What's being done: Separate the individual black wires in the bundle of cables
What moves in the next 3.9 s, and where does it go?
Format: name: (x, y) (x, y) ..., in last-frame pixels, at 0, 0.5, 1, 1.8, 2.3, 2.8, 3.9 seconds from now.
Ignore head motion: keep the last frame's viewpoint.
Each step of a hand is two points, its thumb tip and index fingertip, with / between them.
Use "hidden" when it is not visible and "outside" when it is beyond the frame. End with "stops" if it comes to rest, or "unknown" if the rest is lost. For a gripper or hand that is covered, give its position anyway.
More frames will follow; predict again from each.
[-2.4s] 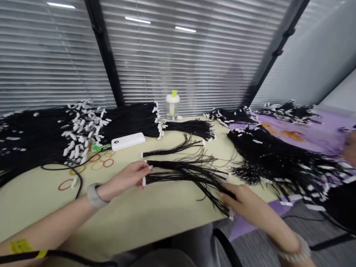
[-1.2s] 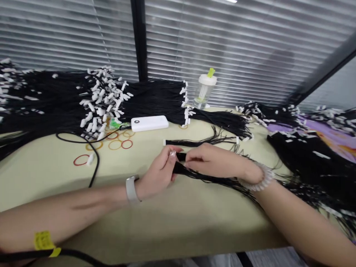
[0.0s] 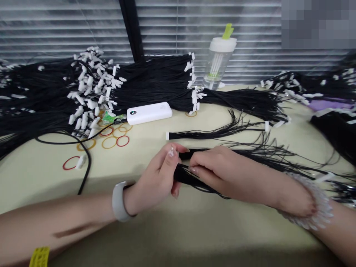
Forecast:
black wire bundle with white connectors: (211, 189) (233, 192) (229, 192) (243, 189) (258, 191) (212, 149) (155, 129)
black wire bundle with white connectors: (248, 154) (222, 155) (250, 155) (234, 154) (260, 161) stops
left hand: (176, 148)/(187, 155) (175, 146)/(187, 155) (175, 147)/(187, 154) (175, 141)/(185, 152) (204, 181)/(212, 155) unknown
right hand: (196, 172)/(202, 179) (207, 165)/(209, 169) (196, 171)/(207, 181) (225, 153)/(227, 158) (271, 133)/(267, 145) (270, 164)/(275, 171) outside

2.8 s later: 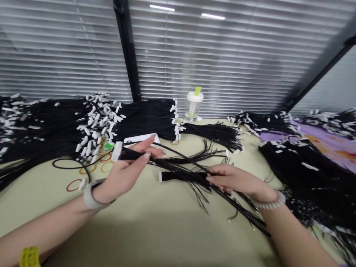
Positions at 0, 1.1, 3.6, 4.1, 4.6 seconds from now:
black wire bundle with white connectors: (181, 172) (144, 163) (164, 157) (162, 165) (192, 197)
right hand: (209, 181)/(216, 186) (247, 164)/(236, 146) unknown

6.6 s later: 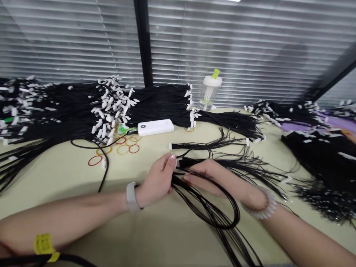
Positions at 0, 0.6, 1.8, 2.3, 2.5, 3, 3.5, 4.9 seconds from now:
black wire bundle with white connectors: (209, 211) (205, 208) (204, 208) (204, 204) (202, 205) (201, 206) (201, 206) (199, 204)
left hand: (179, 156)/(177, 168) (178, 159)/(177, 173) (179, 158)/(177, 173) (179, 157)/(177, 173) (178, 159)/(177, 175) (179, 161)/(176, 177) (179, 162)/(177, 179) (180, 157)/(178, 172)
right hand: (189, 179)/(201, 191) (187, 178)/(193, 187) (256, 132)/(249, 121) (203, 171)/(201, 174) (201, 174)/(197, 176) (201, 175)/(195, 176) (204, 176)/(197, 176) (191, 181)/(194, 187)

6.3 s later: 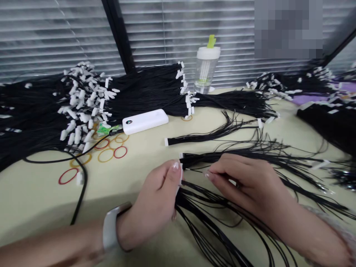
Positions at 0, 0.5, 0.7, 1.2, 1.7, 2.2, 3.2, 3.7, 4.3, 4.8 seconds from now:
left hand: (181, 163)/(179, 185) (183, 164)/(180, 187) (187, 170)/(182, 192) (183, 162)/(182, 184) (181, 159)/(180, 179) (182, 164)/(181, 183) (181, 163)/(179, 185) (181, 165)/(180, 187) (186, 170)/(180, 193) (183, 163)/(182, 185)
right hand: (215, 177)/(213, 183) (212, 179)/(208, 185) (208, 181)/(202, 185) (208, 180)/(212, 171) unknown

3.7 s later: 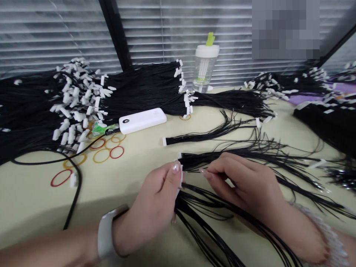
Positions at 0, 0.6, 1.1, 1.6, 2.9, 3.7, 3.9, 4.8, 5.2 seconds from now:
black wire bundle with white connectors: (214, 234) (213, 233) (219, 237) (215, 235) (224, 246) (224, 248) (223, 249) (226, 251) (227, 255)
left hand: (180, 166)/(179, 188) (185, 171)/(179, 195) (182, 164)/(181, 187) (179, 161)/(178, 183) (182, 166)/(179, 187) (184, 167)/(180, 190) (183, 167)/(181, 191) (187, 170)/(184, 194) (189, 175)/(184, 196)
right hand: (210, 175)/(211, 180) (214, 188)/(209, 194) (210, 186)/(213, 179) (200, 200)/(204, 214) (339, 101)/(273, 122) (213, 182)/(212, 192) (212, 182)/(210, 190) (206, 180)/(220, 195) (201, 184)/(211, 197)

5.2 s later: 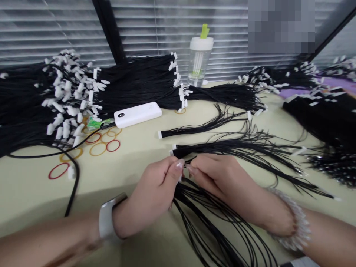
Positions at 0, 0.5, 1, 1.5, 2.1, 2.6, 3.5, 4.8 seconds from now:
black wire bundle with white connectors: (214, 226) (215, 236) (211, 223) (212, 223) (211, 224) (211, 226) (209, 227) (207, 226)
black wire bundle with white connectors: (234, 148) (227, 143) stops
left hand: (182, 162)/(178, 181) (177, 157)/(173, 178) (173, 149)/(171, 169) (169, 149)/(171, 168) (175, 153)/(173, 173) (174, 154)/(173, 173) (175, 154)/(173, 178) (170, 150)/(172, 168)
right hand: (193, 170)/(202, 181) (208, 143)/(206, 123) (215, 179)/(210, 200) (203, 187)/(198, 190) (206, 180)/(213, 190) (275, 99)/(270, 77) (206, 167)/(201, 168) (202, 196)/(217, 207)

